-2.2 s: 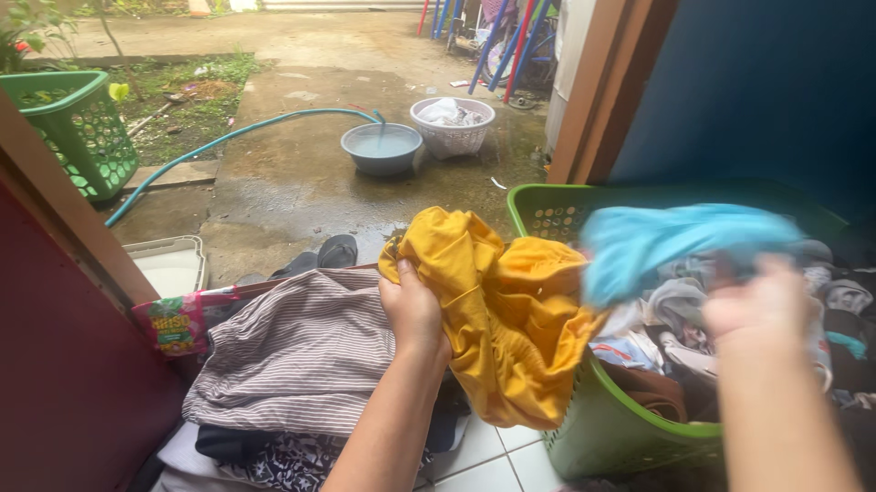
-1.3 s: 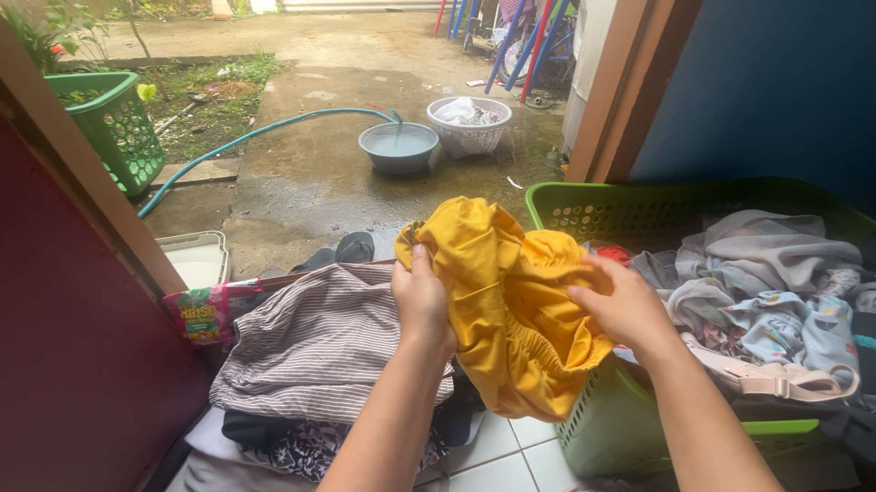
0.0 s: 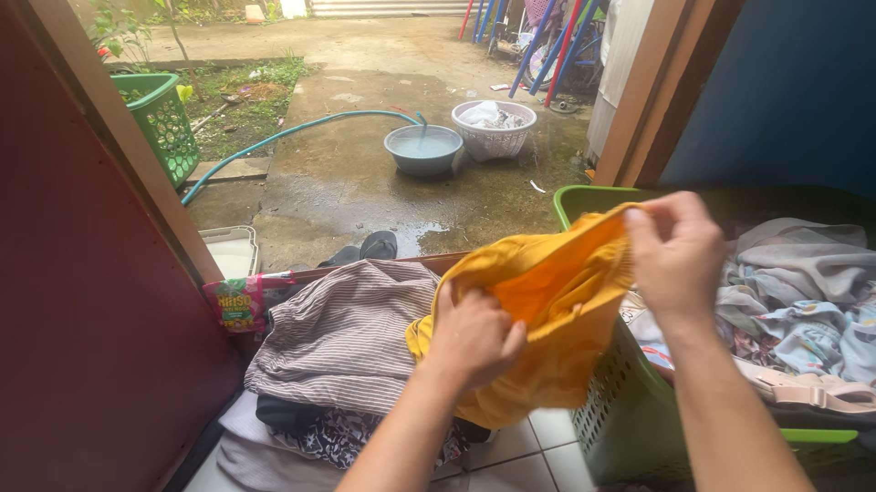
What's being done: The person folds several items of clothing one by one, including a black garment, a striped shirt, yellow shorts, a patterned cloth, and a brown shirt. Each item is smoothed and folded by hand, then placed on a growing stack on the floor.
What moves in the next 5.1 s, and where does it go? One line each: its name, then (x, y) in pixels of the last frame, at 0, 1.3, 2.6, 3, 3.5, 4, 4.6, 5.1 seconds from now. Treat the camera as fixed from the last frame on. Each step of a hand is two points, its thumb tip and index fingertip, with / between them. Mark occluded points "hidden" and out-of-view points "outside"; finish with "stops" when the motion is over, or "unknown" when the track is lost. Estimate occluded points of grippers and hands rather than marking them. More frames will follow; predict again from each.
yellow shorts: (541, 321) (522, 321) (482, 282) (466, 283) (469, 286) (408, 305) (385, 320) (383, 322)
left hand: (521, 326)/(501, 340) (474, 230)/(487, 230) (438, 204)/(434, 197) (374, 201)/(373, 203) (349, 209)/(344, 213) (308, 246)/(279, 259) (395, 363)/(391, 333) (395, 365)/(388, 335)
right hand: (634, 205)/(645, 206) (587, 235)/(589, 217) (523, 329)/(519, 307) (545, 313)/(554, 312) (563, 302)/(560, 287) (511, 296)/(524, 270) (486, 359)/(489, 342) (493, 329)/(507, 308)

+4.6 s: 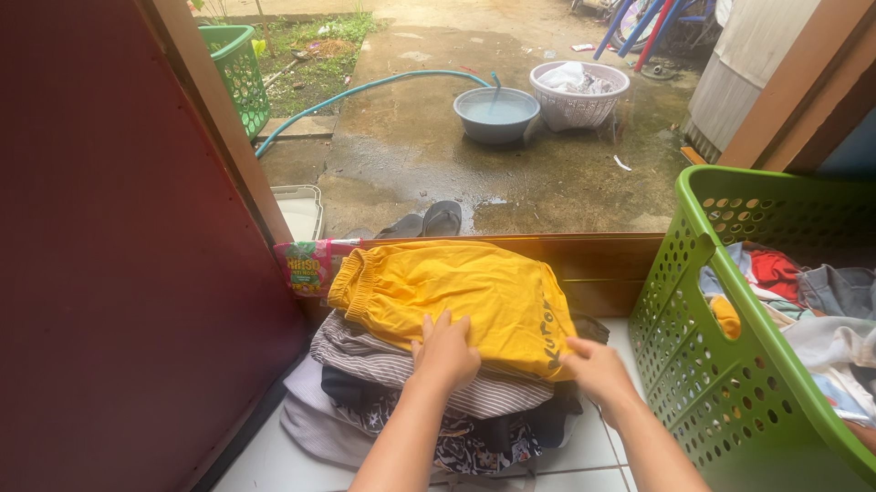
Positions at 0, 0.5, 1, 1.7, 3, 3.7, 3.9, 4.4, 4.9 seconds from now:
yellow shorts: (454, 301) (458, 307) (446, 332) stops
cream cartoon shirt with yellow sleeves: (725, 317) (725, 317) (725, 317) (725, 317) (767, 173) (642, 243) (633, 243) (572, 295) (605, 314)
left hand: (469, 352)/(465, 318) (470, 356)/(462, 320) (574, 330)/(569, 290) (786, 346)/(786, 303) (817, 341)/(736, 234) (569, 235)/(590, 233) (547, 220)/(567, 212) (486, 201)/(502, 208) (582, 339)/(551, 251)
right hand: (568, 358)/(571, 338) (583, 328)/(599, 304) (639, 299)/(636, 268) (807, 299)/(786, 274) outside (693, 256)/(671, 192) (659, 300)/(648, 231) (642, 264)/(608, 234) (673, 211)/(628, 220)

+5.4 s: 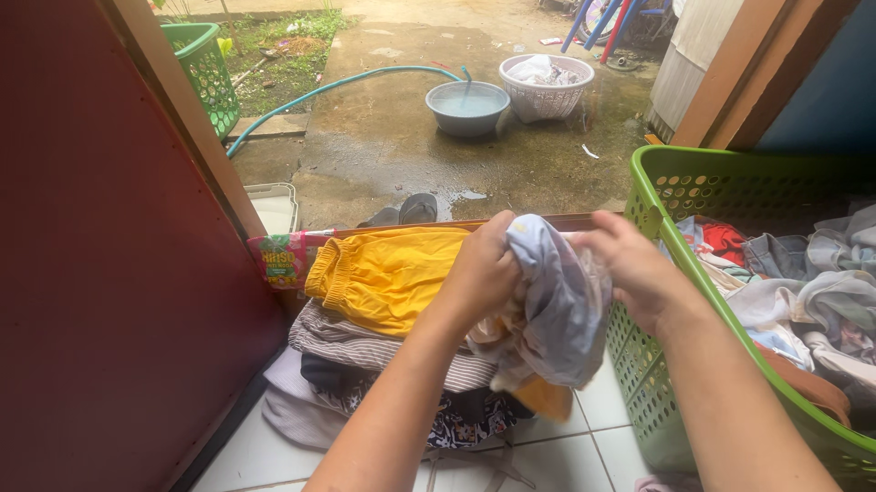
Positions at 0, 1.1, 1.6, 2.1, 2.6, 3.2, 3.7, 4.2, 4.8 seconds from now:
cream cartoon shirt with yellow sleeves: (547, 307) (543, 342) (536, 338) (539, 324) (537, 342) (517, 321) (510, 328) (516, 313) (566, 298)
left hand: (521, 237)/(518, 234) (524, 234)/(535, 239) (517, 256)/(540, 245) (524, 290)/(521, 290) (501, 241)/(537, 245) (493, 252)/(510, 251) (503, 240)/(514, 256) (523, 245)/(534, 247) (517, 285)/(506, 285)
right hand: (583, 233)/(596, 215) (553, 290)/(547, 238) (560, 278)/(552, 246) (583, 260)/(575, 246) (567, 261)/(564, 238) (594, 229)/(585, 225) (592, 232)/(587, 209) (531, 328)/(517, 295) (642, 196)/(612, 198)

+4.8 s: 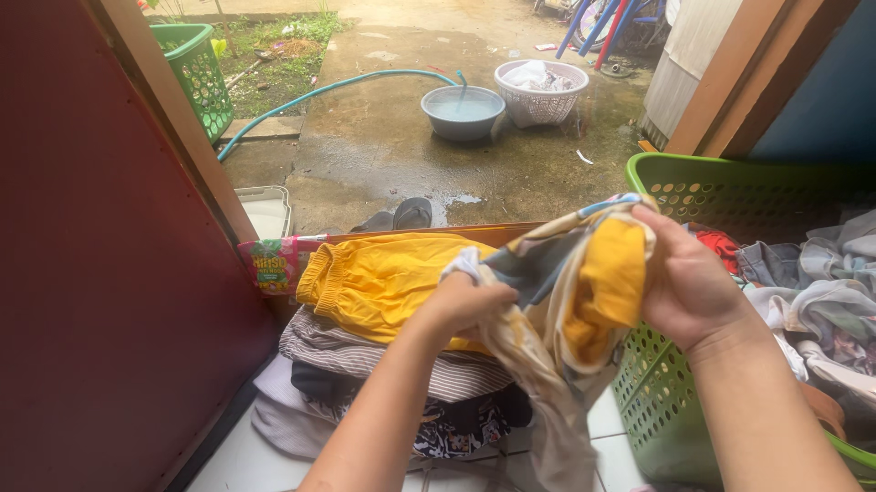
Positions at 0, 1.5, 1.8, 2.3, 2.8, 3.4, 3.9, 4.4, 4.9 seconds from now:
cream cartoon shirt with yellow sleeves: (561, 307) (504, 303) (513, 308) (513, 321) (520, 322) (535, 318) (558, 341) (542, 306) (629, 247)
left hand: (512, 294)/(501, 293) (368, 167)/(376, 173) (442, 178)/(416, 162) (515, 203)/(523, 209) (537, 189)/(563, 195) (521, 182)/(542, 198) (595, 243)/(581, 205) (587, 233)/(527, 156) (550, 387)/(541, 338)
right hand: (636, 207)/(605, 208) (616, 307)/(621, 290) (629, 224)/(631, 220) (584, 271)/(572, 261) (580, 237)/(555, 246) (591, 241)/(592, 242) (601, 210)/(599, 188) (567, 235)/(556, 201) (705, 150)/(691, 131)

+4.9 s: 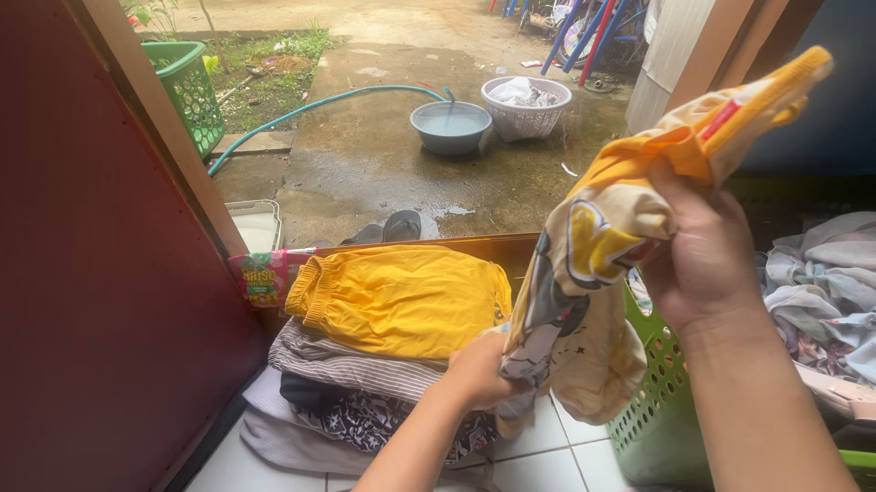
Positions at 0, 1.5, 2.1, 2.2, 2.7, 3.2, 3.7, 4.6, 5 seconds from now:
cream cartoon shirt with yellow sleeves: (602, 253) (495, 254) (507, 248) (521, 247) (427, 275) (409, 302) stops
left hand: (531, 390)/(523, 342) (462, 166)/(464, 153) (481, 188)/(483, 174) (491, 187)/(494, 173) (319, 217)/(331, 221) (454, 245)/(433, 234) (593, 270)/(578, 246) (711, 354)/(696, 321) (696, 346)/(692, 327)
right hand: (662, 163)/(651, 144) (555, 358)/(548, 341) (497, 350)/(496, 299) (484, 327)/(488, 312) (517, 286)/(547, 238) (556, 259)/(551, 234) (668, 266)/(658, 246) (704, 372)/(689, 360) (709, 383)/(708, 393)

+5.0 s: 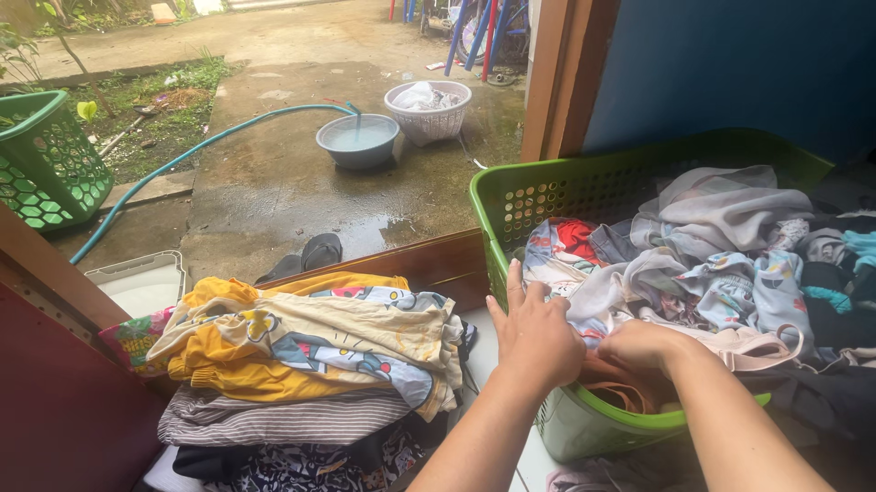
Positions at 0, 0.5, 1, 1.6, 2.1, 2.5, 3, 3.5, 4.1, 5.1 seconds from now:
white pastel-patterned garment: (561, 273) (572, 276) (516, 238) (435, 242) (406, 236) (441, 280) (421, 270) (421, 244) (356, 324) (323, 341)
left hand: (563, 331)/(561, 312) (569, 330)/(549, 274) (566, 309)/(558, 276) (353, 226)/(392, 216) (268, 229)/(289, 222) (440, 302)/(400, 226) (470, 342)/(456, 274) (445, 337)/(435, 276) (291, 264)/(264, 216) (231, 320)/(204, 312)
right hand: (603, 355)/(606, 365) (612, 254)/(591, 257) (596, 162)/(540, 168) (475, 263)/(472, 221) (511, 269)/(510, 266) (456, 210)/(429, 192) (404, 180)/(350, 167) (427, 185)/(364, 166) (428, 303)/(440, 258) (372, 353)/(385, 287)

